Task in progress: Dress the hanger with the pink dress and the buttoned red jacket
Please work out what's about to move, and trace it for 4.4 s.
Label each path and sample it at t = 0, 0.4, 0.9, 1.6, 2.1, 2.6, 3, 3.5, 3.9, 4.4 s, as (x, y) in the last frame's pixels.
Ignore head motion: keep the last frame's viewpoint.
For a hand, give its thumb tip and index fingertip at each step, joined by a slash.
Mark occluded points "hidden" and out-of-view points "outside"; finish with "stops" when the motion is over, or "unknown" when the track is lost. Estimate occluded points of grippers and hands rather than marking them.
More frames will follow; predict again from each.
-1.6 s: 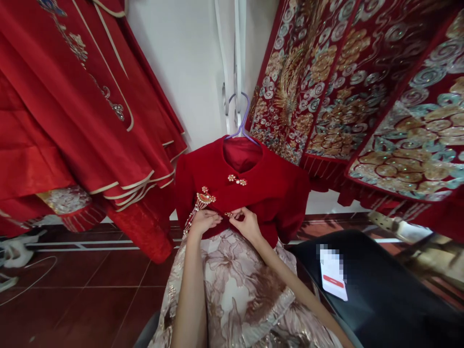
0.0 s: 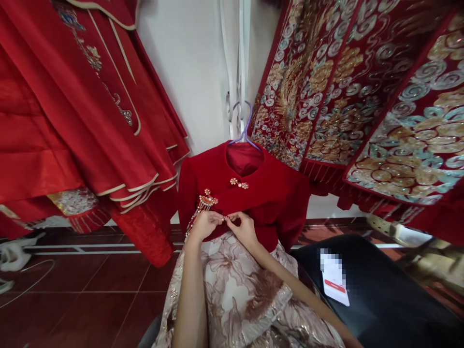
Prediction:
left hand: (222, 221)/(224, 220) (221, 220)/(225, 217) (223, 224)/(224, 219) (221, 221)/(224, 220) (210, 224)/(213, 223) (222, 224)/(221, 221) (223, 225)/(220, 223) (223, 219)/(225, 222) (213, 201)/(213, 197) (217, 198)/(208, 196)
right hand: (229, 219)/(228, 219) (229, 219)/(229, 220) (229, 220)/(229, 221) (227, 220)/(228, 221) (237, 223)/(239, 223) (230, 232)/(230, 220) (228, 236)/(226, 223) (238, 235)/(242, 231) (238, 237)/(242, 233) (240, 241)/(248, 243)

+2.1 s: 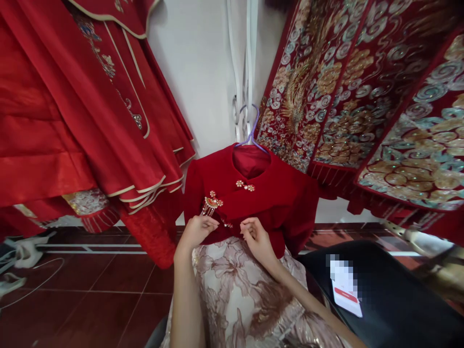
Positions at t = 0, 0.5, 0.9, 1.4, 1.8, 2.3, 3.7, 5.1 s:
red velvet jacket with floral clasps: (249, 197) (249, 198) (249, 199) (249, 197) (251, 198) (248, 201) (282, 239) (263, 187)
left hand: (216, 227)/(219, 226) (228, 227)/(227, 224) (229, 228)/(226, 226) (229, 222)/(230, 225) (219, 204)/(219, 199) (223, 200)/(214, 198) (248, 190)/(248, 196) (236, 203)/(234, 197)
right hand: (243, 227)/(245, 226) (236, 236)/(236, 223) (234, 239)/(232, 226) (244, 238)/(248, 235) (244, 241)/(248, 237) (246, 245)/(254, 247) (264, 243)/(276, 261) (246, 227)/(271, 205)

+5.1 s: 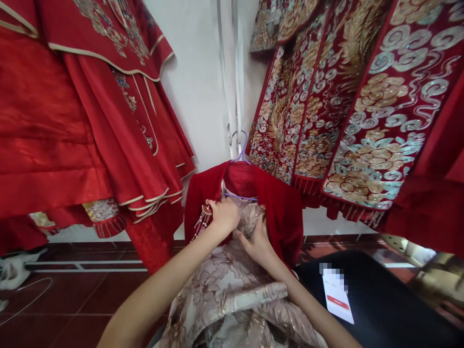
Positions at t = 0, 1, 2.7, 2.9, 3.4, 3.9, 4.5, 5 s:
red velvet jacket with floral clasps: (245, 191) (243, 187) (242, 210) stops
pink floral dress: (236, 285) (239, 265) (234, 265) (235, 268) (240, 267) (239, 268) (236, 269) (233, 270)
left hand: (231, 210)/(230, 206) (200, 181)/(184, 191) (192, 189)/(200, 191) (211, 189)/(219, 199) (215, 188)/(219, 191) (228, 196)/(232, 203) unknown
right hand: (239, 232)/(261, 213) (276, 190)/(278, 190) (292, 211)/(291, 211) (292, 208)/(290, 209) (307, 213)/(316, 201) unknown

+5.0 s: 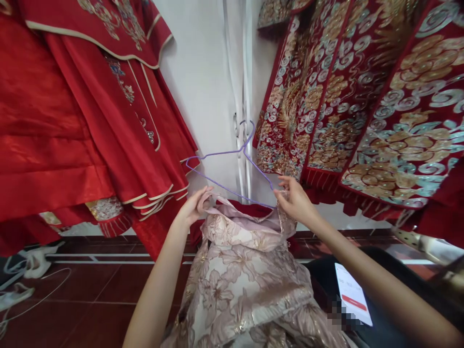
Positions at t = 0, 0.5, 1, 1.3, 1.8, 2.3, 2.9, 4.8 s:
red velvet jacket with floral clasps: (250, 210) (250, 210) (250, 210) (250, 210) (250, 210) (250, 210) (250, 210) (200, 239)
pink floral dress: (245, 276) (244, 269) (251, 269) (251, 271) (247, 267) (252, 261) (256, 260) (249, 260)
purple hanger: (242, 154) (247, 155) (253, 153) (256, 153) (257, 153) (256, 153) (253, 152) (252, 152)
right hand: (275, 191)/(278, 179) (301, 185)/(300, 176) (291, 169)/(287, 166) (294, 169)/(292, 170) (298, 167)/(297, 168) (294, 168)/(290, 169) (289, 173)/(285, 171) (275, 221)/(270, 214)

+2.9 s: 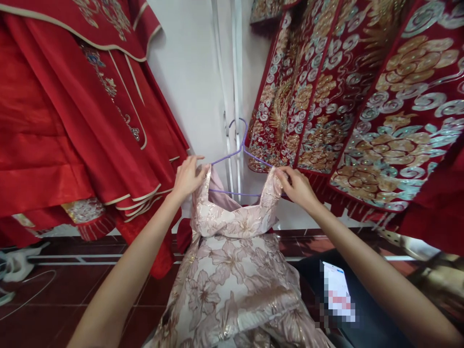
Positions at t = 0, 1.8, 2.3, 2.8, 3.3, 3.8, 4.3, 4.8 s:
red velvet jacket with floral clasps: (184, 234) (186, 243) (218, 210) (245, 181) (243, 179) (243, 179) (240, 186) (242, 189)
right hand: (278, 175)/(275, 172) (265, 222)/(259, 215) unknown

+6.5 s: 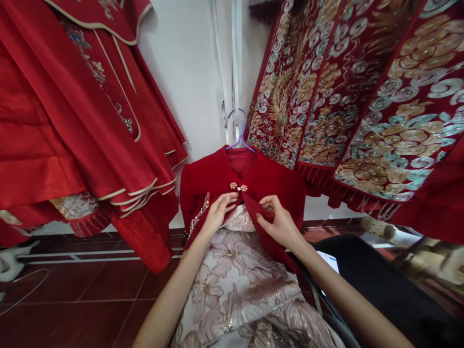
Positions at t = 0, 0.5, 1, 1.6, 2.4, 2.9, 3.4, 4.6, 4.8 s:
left hand: (229, 194)/(238, 195) (211, 204)/(204, 200) (214, 205)/(211, 199) (217, 202)/(213, 196) (214, 201)/(213, 196) (210, 202)/(210, 198) (209, 228)/(203, 216) (221, 223)/(219, 220) (224, 225)/(221, 219)
right hand: (259, 216)/(260, 206) (223, 219)/(226, 206) (225, 207)/(218, 199) (221, 202)/(213, 193) (218, 196)/(213, 197) (218, 197)/(211, 197) (244, 228)/(240, 225) (228, 217)/(229, 217) (228, 221)/(228, 219)

